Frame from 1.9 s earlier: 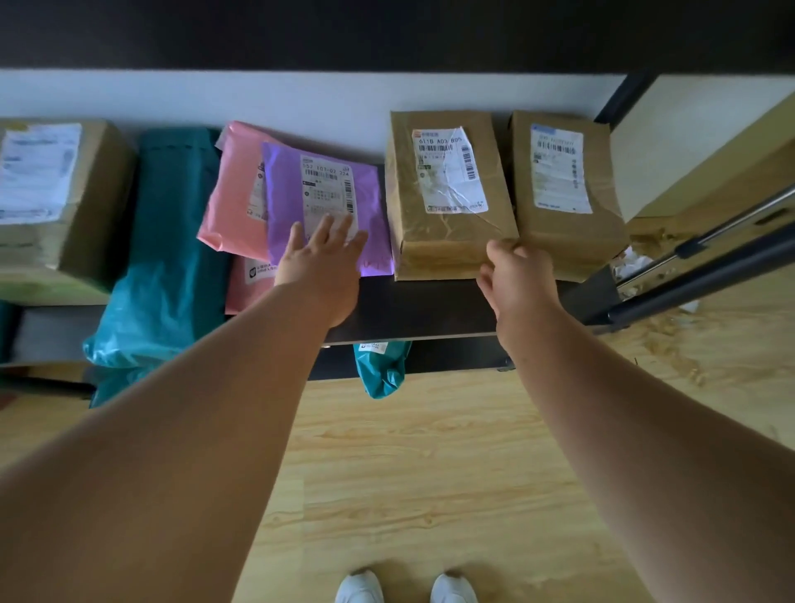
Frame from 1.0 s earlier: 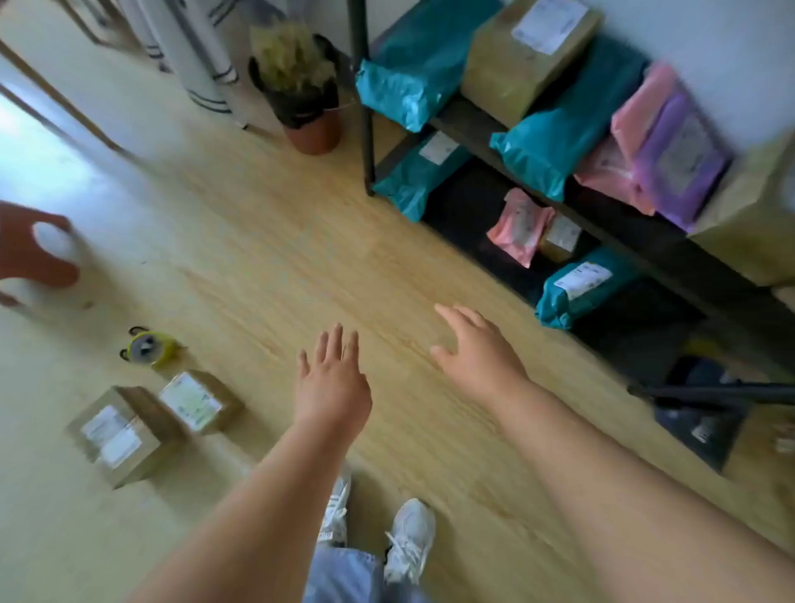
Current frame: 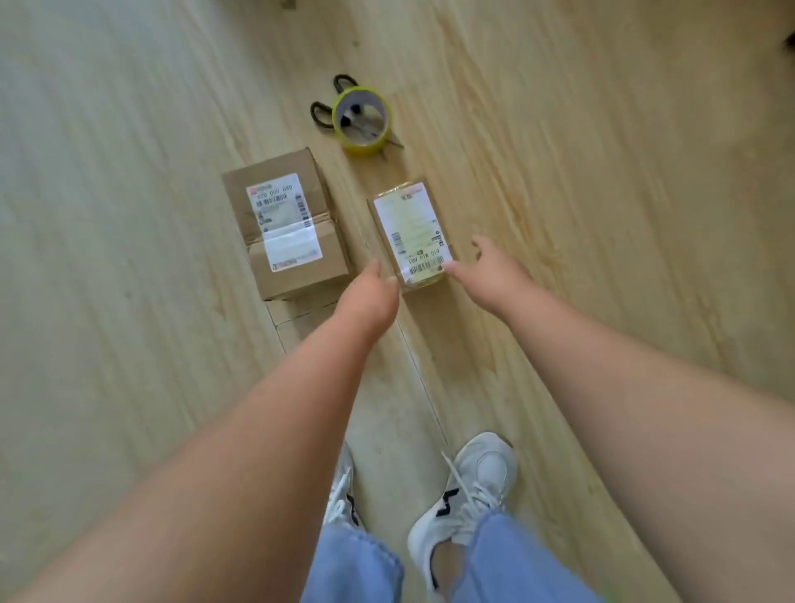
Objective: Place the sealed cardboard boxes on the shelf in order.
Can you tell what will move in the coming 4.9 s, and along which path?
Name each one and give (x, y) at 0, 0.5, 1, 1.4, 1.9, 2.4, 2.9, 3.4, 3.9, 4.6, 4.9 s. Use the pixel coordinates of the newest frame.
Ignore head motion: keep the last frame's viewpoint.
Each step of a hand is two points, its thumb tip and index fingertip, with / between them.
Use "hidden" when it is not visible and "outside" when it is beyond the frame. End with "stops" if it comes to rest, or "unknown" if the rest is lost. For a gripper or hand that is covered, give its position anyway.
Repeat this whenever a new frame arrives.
small cardboard box with yellowish label: (411, 235) (424, 239) (642, 228) outside outside outside outside outside outside outside outside
left hand: (388, 274)/(370, 253) (411, 263)/(419, 272) outside/(541, 130) unknown
right hand: (447, 259)/(477, 233) (439, 259)/(462, 253) outside unknown

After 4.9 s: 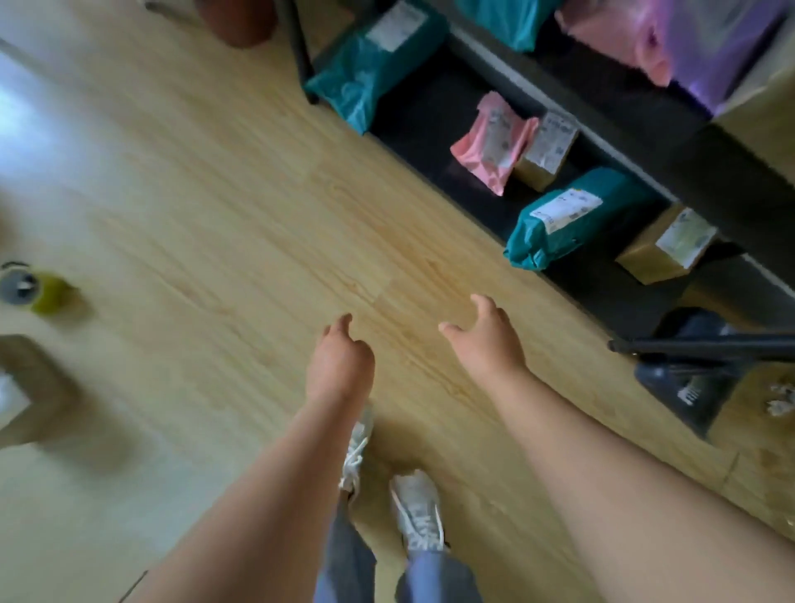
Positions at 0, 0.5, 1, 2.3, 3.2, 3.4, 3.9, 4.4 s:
larger cardboard box with white label: (27, 390) (27, 390) (27, 390) (32, 395) outside outside hidden hidden
left hand: (349, 348)/(344, 311) outside outside outside unknown
right hand: (446, 316)/(475, 287) (83, 410)/(129, 348) outside outside/(4, 394) unknown

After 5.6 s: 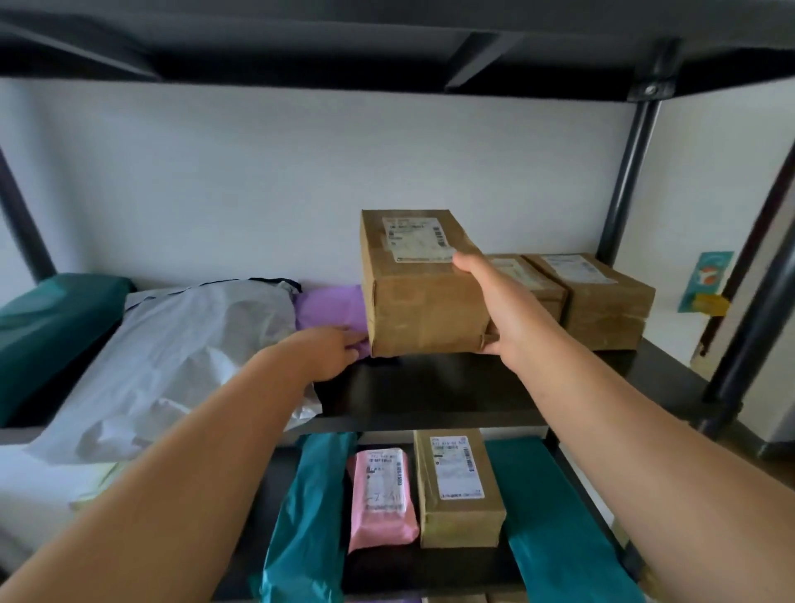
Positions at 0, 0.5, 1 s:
larger cardboard box with white label: (422, 282) (390, 301) (400, 304)
purple plastic mailer: (330, 311) (296, 308) (296, 308)
left hand: (358, 349)/(364, 340) (346, 338)/(351, 307) (364, 324)/(356, 303)
right hand: (455, 255)/(468, 277) (414, 261)/(439, 289) (424, 271)/(463, 284)

